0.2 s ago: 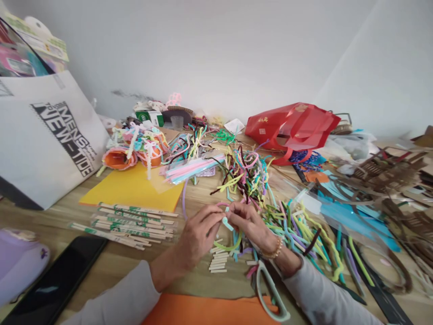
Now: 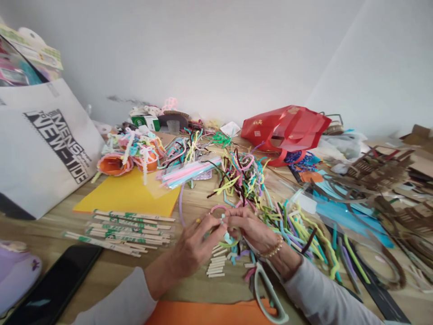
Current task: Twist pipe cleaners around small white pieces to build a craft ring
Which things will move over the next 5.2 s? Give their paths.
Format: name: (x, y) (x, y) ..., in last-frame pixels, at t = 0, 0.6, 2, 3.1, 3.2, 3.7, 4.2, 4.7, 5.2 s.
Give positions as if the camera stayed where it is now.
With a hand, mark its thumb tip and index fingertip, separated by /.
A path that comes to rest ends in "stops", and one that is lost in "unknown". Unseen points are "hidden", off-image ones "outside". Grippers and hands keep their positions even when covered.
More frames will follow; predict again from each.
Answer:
left hand: (215, 232)/(229, 229) (216, 220)/(218, 219) (221, 218)/(221, 218) (221, 220)/(222, 216) (220, 221)/(221, 217) (221, 221)/(223, 222) (226, 223)/(220, 225) (224, 223)/(226, 225) (223, 226)/(224, 219)
right hand: (222, 221)/(228, 229) (223, 220)/(214, 214) (226, 211)/(227, 211) (222, 217)/(222, 218) (222, 218)/(218, 215) (224, 218)/(215, 219) (225, 217)/(219, 220) (226, 213)/(228, 210) (224, 221)/(219, 214)

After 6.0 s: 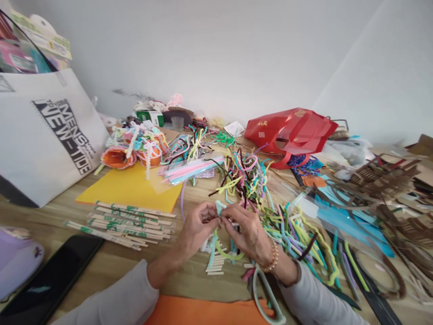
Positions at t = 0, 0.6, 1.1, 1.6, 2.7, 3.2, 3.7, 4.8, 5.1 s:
green pipe cleaner ring with teal twists: (229, 240) (234, 237) (232, 233) (234, 238) (229, 231) (230, 233) (229, 235) (226, 234) (225, 235)
left hand: (226, 221)/(221, 212) (225, 219)/(222, 216) (224, 220)/(225, 214) (225, 220)/(222, 221) (219, 219)/(225, 223) (224, 225)/(223, 222) (226, 221)/(225, 216) (227, 222)/(222, 225) (221, 222)/(221, 226)
right hand: (226, 221)/(219, 220) (225, 218)/(223, 215) (224, 219)/(223, 221) (224, 218)/(224, 223) (229, 220)/(217, 215) (229, 220)/(223, 225) (227, 218)/(226, 213) (226, 217)/(222, 215) (225, 218)/(221, 214)

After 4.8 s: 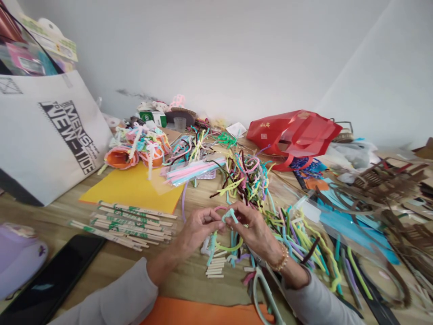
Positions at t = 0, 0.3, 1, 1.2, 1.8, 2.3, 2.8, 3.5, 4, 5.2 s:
left hand: (228, 224)/(223, 227) (222, 225)/(222, 229) (225, 224)/(224, 225) (225, 223)/(224, 225) (223, 223)/(225, 226) (228, 231)/(222, 232) (229, 233)/(224, 236) (229, 229)/(223, 232) (228, 227)/(224, 229) (224, 219)/(222, 227)
right hand: (227, 220)/(223, 217) (227, 221)/(222, 216) (225, 222)/(227, 220) (225, 222)/(226, 218) (227, 220)/(229, 221) (230, 229)/(231, 226) (233, 233)/(235, 230) (226, 228)/(225, 228) (226, 222)/(224, 225) (227, 223)/(227, 232)

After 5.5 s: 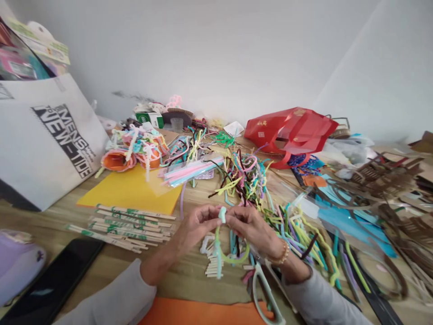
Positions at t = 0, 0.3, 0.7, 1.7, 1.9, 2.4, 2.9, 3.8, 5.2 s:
green pipe cleaner ring with teal twists: (231, 242) (230, 234) (231, 233) (227, 244) (227, 249) (218, 242) (207, 211) (218, 227) (223, 253)
short white pipe cleaner piece: (205, 244) (205, 244) (205, 244) (205, 244) (205, 244) (205, 244) hidden hidden (225, 208)
left hand: (227, 223)/(224, 218) (220, 218)/(220, 218) (224, 224)/(225, 218) (220, 222)/(219, 230) (221, 231)/(221, 234) (213, 219)/(209, 222) (203, 203)/(196, 209) (211, 212)/(207, 217) (221, 231)/(215, 232)
right hand: (225, 217)/(230, 231) (228, 215)/(230, 225) (227, 218)/(229, 230) (228, 225)/(227, 230) (224, 229)/(225, 235) (226, 214)/(223, 230) (212, 241)/(205, 239) (225, 214)/(220, 212) (225, 212)/(221, 212)

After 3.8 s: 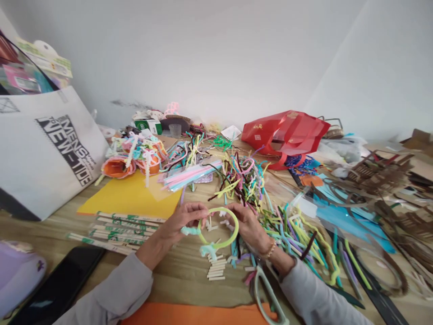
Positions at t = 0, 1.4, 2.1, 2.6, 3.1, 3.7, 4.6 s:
green pipe cleaner ring with teal twists: (218, 228) (224, 254) (223, 247) (224, 248) (223, 248) (222, 253) (225, 237)
short white pipe cleaner piece: hidden (225, 209) (223, 221) (219, 220) (220, 223) (220, 226) (229, 213)
left hand: (210, 214)/(207, 219) (221, 232)/(216, 234) (222, 231)/(217, 233) (222, 231)/(219, 227) (222, 232)/(215, 227) (224, 236)/(217, 229) (225, 227)/(224, 224)
right hand: (225, 216)/(220, 214) (224, 213)/(220, 213) (220, 225)/(219, 223) (219, 227)/(219, 224) (220, 231)/(217, 228) (220, 234)/(218, 235) (226, 218)/(229, 223)

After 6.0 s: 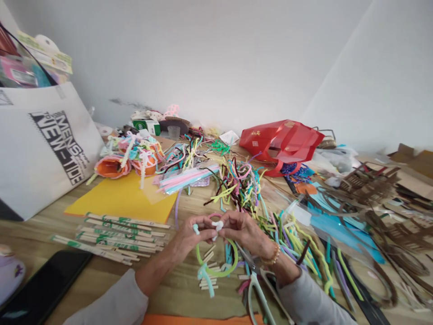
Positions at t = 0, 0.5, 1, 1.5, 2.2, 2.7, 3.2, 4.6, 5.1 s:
green pipe cleaner ring with teal twists: (217, 254) (217, 254) (222, 247) (224, 244) (228, 242) (227, 261) (224, 253) (217, 237) (218, 239)
short white pipe cleaner piece: (218, 227) (220, 227) (224, 221) (228, 219) (230, 216) (223, 230) (216, 229) (202, 213) (203, 215)
left hand: (222, 234)/(218, 232) (222, 235)/(217, 235) (218, 223)/(219, 235) (216, 230)/(215, 230) (206, 214)/(221, 214) (222, 241)/(217, 234) (218, 239)/(218, 229) (209, 221)/(208, 217) (211, 222)/(208, 216)
right hand: (218, 233)/(220, 232) (217, 236)/(215, 228) (221, 227)/(219, 222) (225, 226)/(227, 227) (229, 224)/(229, 224) (222, 241)/(222, 238) (221, 234)/(220, 231) (225, 223)/(227, 227) (225, 223)/(228, 228)

